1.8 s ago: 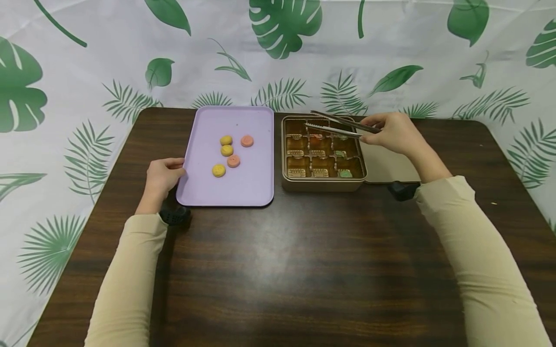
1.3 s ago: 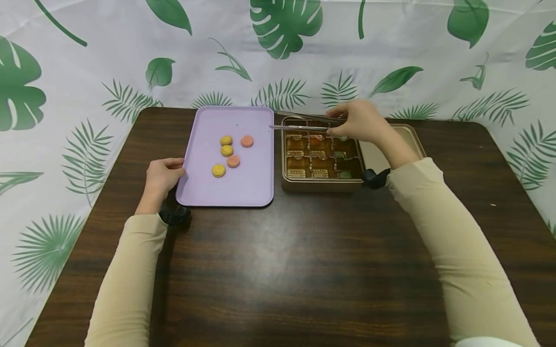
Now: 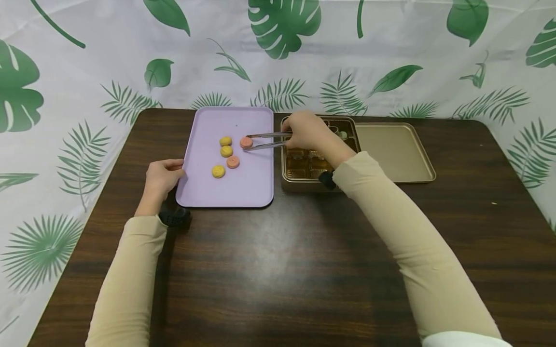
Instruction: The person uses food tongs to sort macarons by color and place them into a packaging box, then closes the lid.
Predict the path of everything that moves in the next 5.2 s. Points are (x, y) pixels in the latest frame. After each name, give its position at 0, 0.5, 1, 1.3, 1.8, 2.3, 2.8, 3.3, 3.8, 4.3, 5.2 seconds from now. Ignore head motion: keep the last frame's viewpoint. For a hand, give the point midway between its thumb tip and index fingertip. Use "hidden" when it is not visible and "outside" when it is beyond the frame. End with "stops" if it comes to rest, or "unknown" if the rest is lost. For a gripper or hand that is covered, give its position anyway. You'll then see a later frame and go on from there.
metal food tongs: (280, 140) (277, 139) (280, 125) (290, 115) (327, 122) (356, 144) (361, 151) (358, 149) (328, 141) (287, 149) (270, 158)
pink macaron: (246, 143) (244, 141) (241, 124) (251, 111) (287, 115) (314, 138) (319, 145) (319, 153) stops
right hand: (287, 141) (286, 140) (293, 126) (310, 118) (348, 126) (373, 147) (378, 153) (376, 152) (349, 145) (305, 150) (279, 159)

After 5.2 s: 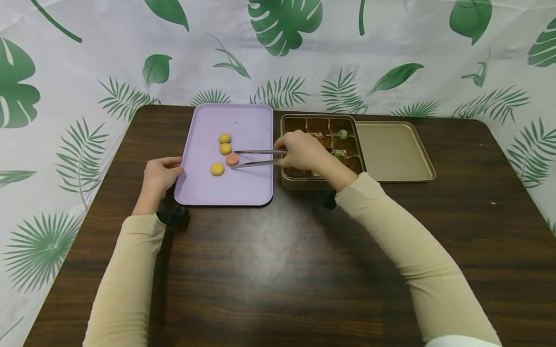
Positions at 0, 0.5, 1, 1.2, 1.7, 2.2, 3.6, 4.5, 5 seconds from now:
metal food tongs: (269, 157) (270, 157) (283, 151) (296, 145) (338, 147) (362, 163) (351, 151) (286, 128) (269, 133)
pink macaron: (232, 159) (233, 160) (245, 149) (258, 140) (296, 141) (318, 156) (319, 172) stops
right hand: (279, 158) (279, 157) (299, 152) (316, 147) (359, 151) (383, 164) (372, 154) (303, 130) (279, 133)

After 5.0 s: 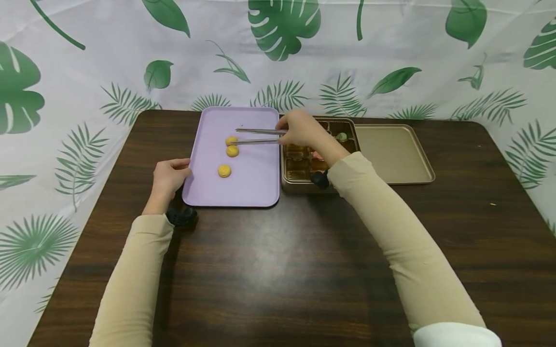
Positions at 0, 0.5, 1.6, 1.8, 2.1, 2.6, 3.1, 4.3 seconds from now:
metal food tongs: (269, 136) (265, 139) (274, 130) (281, 127) (295, 119) (329, 116) (335, 131) (322, 130)
yellow macaron: (231, 141) (231, 141) (239, 128) (245, 123) (258, 113) (290, 105) (298, 121) (294, 138)
right hand: (279, 136) (272, 137) (285, 133) (295, 130) (312, 123) (347, 123) (352, 136) (340, 137)

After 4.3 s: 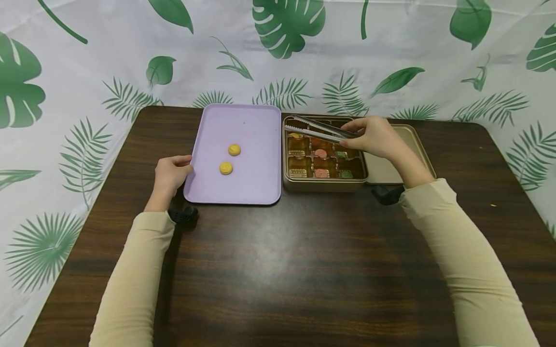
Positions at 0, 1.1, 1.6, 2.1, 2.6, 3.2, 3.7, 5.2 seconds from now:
metal food tongs: (325, 129) (276, 148) (270, 150) (270, 151) (273, 148) (300, 127) (328, 141) (323, 146)
yellow macaron: (235, 149) (235, 149) (235, 149) (234, 151) (236, 144) (262, 118) (288, 131) (297, 154)
right hand: (343, 136) (290, 149) (279, 150) (278, 150) (284, 148) (320, 134) (348, 146) (341, 152)

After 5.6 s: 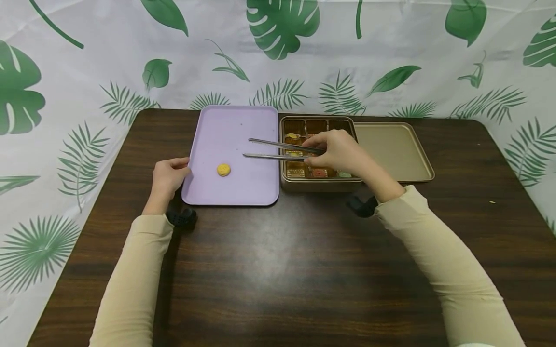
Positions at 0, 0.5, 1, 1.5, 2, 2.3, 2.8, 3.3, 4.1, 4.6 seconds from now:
metal food tongs: (287, 151) (263, 166) (262, 167) (263, 168) (263, 168) (263, 167) (282, 154) (321, 155) (343, 173) (343, 174)
yellow macaron: (223, 169) (223, 169) (223, 169) (223, 169) (223, 170) (224, 168) (241, 150) (279, 146) (298, 164) (295, 174)
right hand: (307, 155) (279, 166) (274, 167) (274, 167) (274, 167) (277, 166) (304, 158) (345, 161) (366, 178) (366, 179)

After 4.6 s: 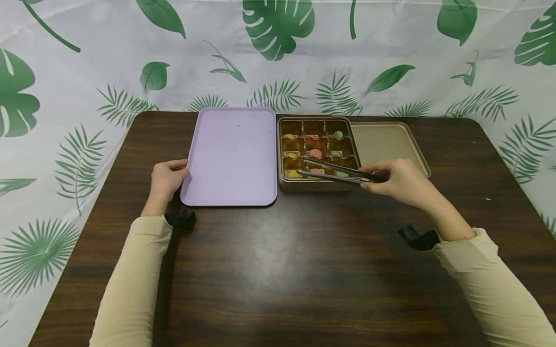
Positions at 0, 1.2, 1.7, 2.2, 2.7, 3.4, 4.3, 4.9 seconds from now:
metal food tongs: (341, 173) (426, 144) (469, 161) (479, 178) (478, 183) (477, 183) (475, 173) (475, 173)
left hand: (190, 167) (189, 167) (190, 167) (190, 167) (191, 167) (191, 161) (316, 168) (367, 195)
right hand: (363, 177) (437, 149) (478, 163) (489, 176) (484, 183) (487, 181) (443, 169) (429, 175)

